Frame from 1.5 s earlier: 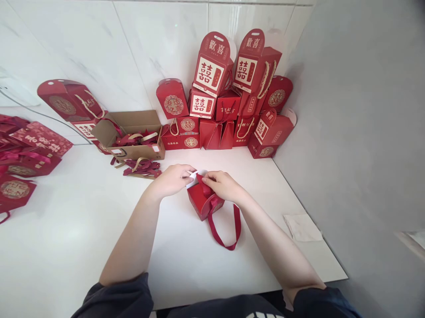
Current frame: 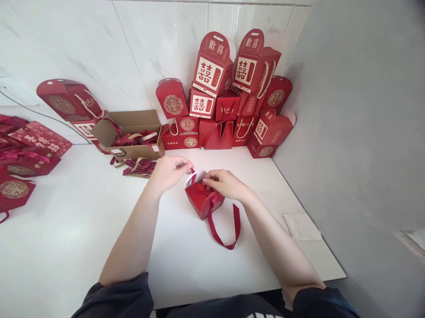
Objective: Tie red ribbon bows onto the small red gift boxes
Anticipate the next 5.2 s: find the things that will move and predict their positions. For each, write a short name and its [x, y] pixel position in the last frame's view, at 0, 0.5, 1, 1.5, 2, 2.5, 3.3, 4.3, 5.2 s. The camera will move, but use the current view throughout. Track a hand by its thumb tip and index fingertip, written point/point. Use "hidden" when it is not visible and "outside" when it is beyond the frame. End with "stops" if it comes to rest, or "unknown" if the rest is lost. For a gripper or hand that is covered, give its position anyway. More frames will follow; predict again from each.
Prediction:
small red gift box: [205, 196] [204, 197] [204, 196] [206, 202] [202, 203] [199, 203] [199, 203] [199, 203] [203, 206]
red satin ribbon: [212, 208] [212, 209] [215, 204] [219, 200] [212, 195] [203, 193] [211, 181] [203, 162] [214, 170]
left hand: [191, 165]/[192, 169] [202, 173]/[198, 179] unknown
right hand: [206, 180]/[207, 188] [211, 180]/[211, 186] [225, 177]/[227, 185] [220, 197]/[230, 201] [227, 195]/[219, 191] [222, 191]/[219, 189] [250, 147]/[261, 134] [208, 169]/[215, 154] [227, 152]/[228, 161]

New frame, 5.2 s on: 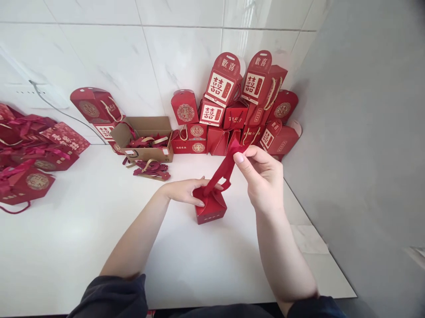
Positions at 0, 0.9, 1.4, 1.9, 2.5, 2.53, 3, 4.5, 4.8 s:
small red gift box: [210, 205] [215, 209] [217, 208] [216, 206] [218, 211] stops
red satin ribbon: [224, 170] [224, 164] [227, 161] [231, 162] [224, 194] [224, 194] [222, 195] [208, 214] [209, 213]
left hand: [204, 208]/[223, 188] [214, 213]/[219, 208] [219, 209]/[223, 210] [219, 209]/[223, 209] [220, 208]/[219, 210] [220, 208]/[218, 211] [221, 209]/[223, 209] [222, 209]/[213, 211] [222, 209]/[217, 212]
right hand: [236, 155]/[236, 163] [237, 143]/[237, 153] [240, 139]/[238, 149] [242, 138]/[240, 145] [225, 207]/[220, 199] [224, 206]/[219, 198] [221, 195]/[217, 197] [218, 185]/[217, 194] [220, 200]/[225, 200]

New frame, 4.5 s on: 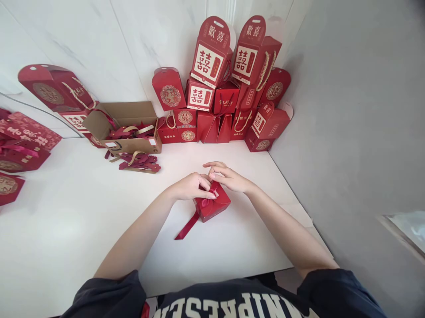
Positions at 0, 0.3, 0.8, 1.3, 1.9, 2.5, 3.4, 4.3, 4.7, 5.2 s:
red satin ribbon: [203, 205] [203, 204] [201, 203] [209, 201] [211, 202] [212, 202] [215, 201] [225, 188] [223, 191] [221, 189]
left hand: [216, 198]/[207, 201] [216, 199]/[211, 202] [213, 196]/[215, 197] [214, 198]/[215, 199] [210, 190]/[212, 191] [212, 191]/[213, 192] [213, 192]/[215, 192] [212, 190]/[214, 193] [211, 191]/[216, 192] [212, 188]/[216, 189]
right hand: [210, 175]/[210, 184] [213, 190]/[218, 190] [226, 208]/[221, 211] [222, 180]/[218, 179] [219, 189]/[215, 190] [223, 188]/[217, 186] [225, 192]/[217, 186] [256, 180]/[251, 171] [230, 177]/[232, 189] [230, 180]/[233, 193]

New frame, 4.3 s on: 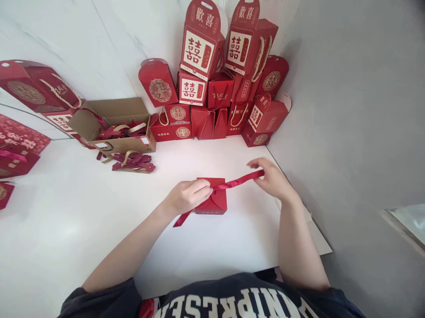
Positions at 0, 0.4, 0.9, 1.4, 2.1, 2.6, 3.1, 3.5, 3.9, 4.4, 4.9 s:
red satin ribbon: [220, 187] [219, 191] [217, 189] [214, 191] [211, 191] [209, 192] [210, 191] [213, 190] [209, 193] [211, 191] [208, 192]
left hand: [207, 191]/[209, 193] [206, 192]/[211, 192] [207, 189]/[211, 189] [208, 189]/[205, 184] [200, 192]/[191, 193] [192, 199]/[191, 205] [198, 197]/[198, 201] [207, 191]/[208, 191] [210, 198]/[212, 192] [211, 192]/[211, 193] [211, 186]/[204, 189]
right hand: [253, 177]/[248, 168] [226, 176]/[228, 188] [225, 180]/[229, 192] [221, 188]/[225, 194] [225, 186]/[230, 195] [225, 187]/[233, 196] [224, 188]/[228, 196] [225, 189]/[227, 195] [217, 194]/[210, 195] [215, 185]/[211, 184] [214, 187]/[213, 188]

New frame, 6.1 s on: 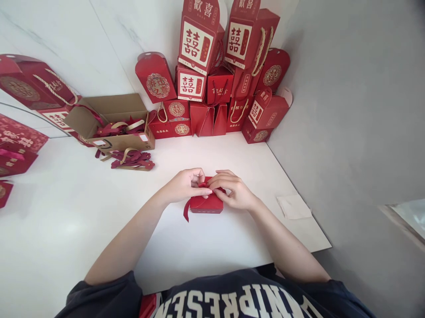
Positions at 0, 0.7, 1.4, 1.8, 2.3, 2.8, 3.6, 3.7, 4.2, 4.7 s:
left hand: [211, 189]/[202, 186] [202, 187]/[207, 187] [203, 186]/[201, 191] [202, 185]/[199, 185] [201, 182]/[199, 190] [197, 186]/[191, 192] [185, 191]/[200, 196] [185, 189]/[200, 193] [188, 189]/[201, 191] [191, 188]/[200, 184]
right hand: [216, 190]/[209, 193] [213, 188]/[208, 190] [211, 186]/[207, 183] [211, 187]/[209, 184] [211, 187]/[211, 188] [222, 181]/[224, 187] [218, 185]/[219, 186] stops

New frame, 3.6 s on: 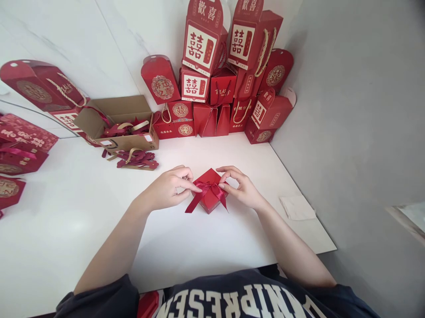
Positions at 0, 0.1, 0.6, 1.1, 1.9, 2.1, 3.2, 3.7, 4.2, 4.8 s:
small red gift box: [210, 192] [210, 192] [210, 192] [211, 191] [212, 192] [211, 193] [212, 190] [214, 191] [213, 188] [220, 191]
red satin ribbon: [210, 188] [210, 188] [211, 187] [211, 187] [211, 189] [210, 191] [210, 187] [214, 188] [214, 184] [219, 185]
left hand: [188, 189]/[203, 194] [189, 187]/[203, 192] [191, 188]/[204, 190] [194, 187]/[203, 183] [204, 180]/[204, 191] [206, 189]/[202, 197] [199, 176]/[193, 192] [205, 180]/[198, 190] [202, 174]/[197, 187] [210, 178]/[206, 187]
right hand: [221, 184]/[222, 186] [222, 183]/[223, 185] [222, 183]/[223, 186] [221, 185]/[220, 187] [221, 182]/[222, 190] [221, 182]/[222, 190] [224, 179]/[230, 190] [233, 181]/[237, 198] [232, 191]/[233, 201] [252, 170]/[251, 173]

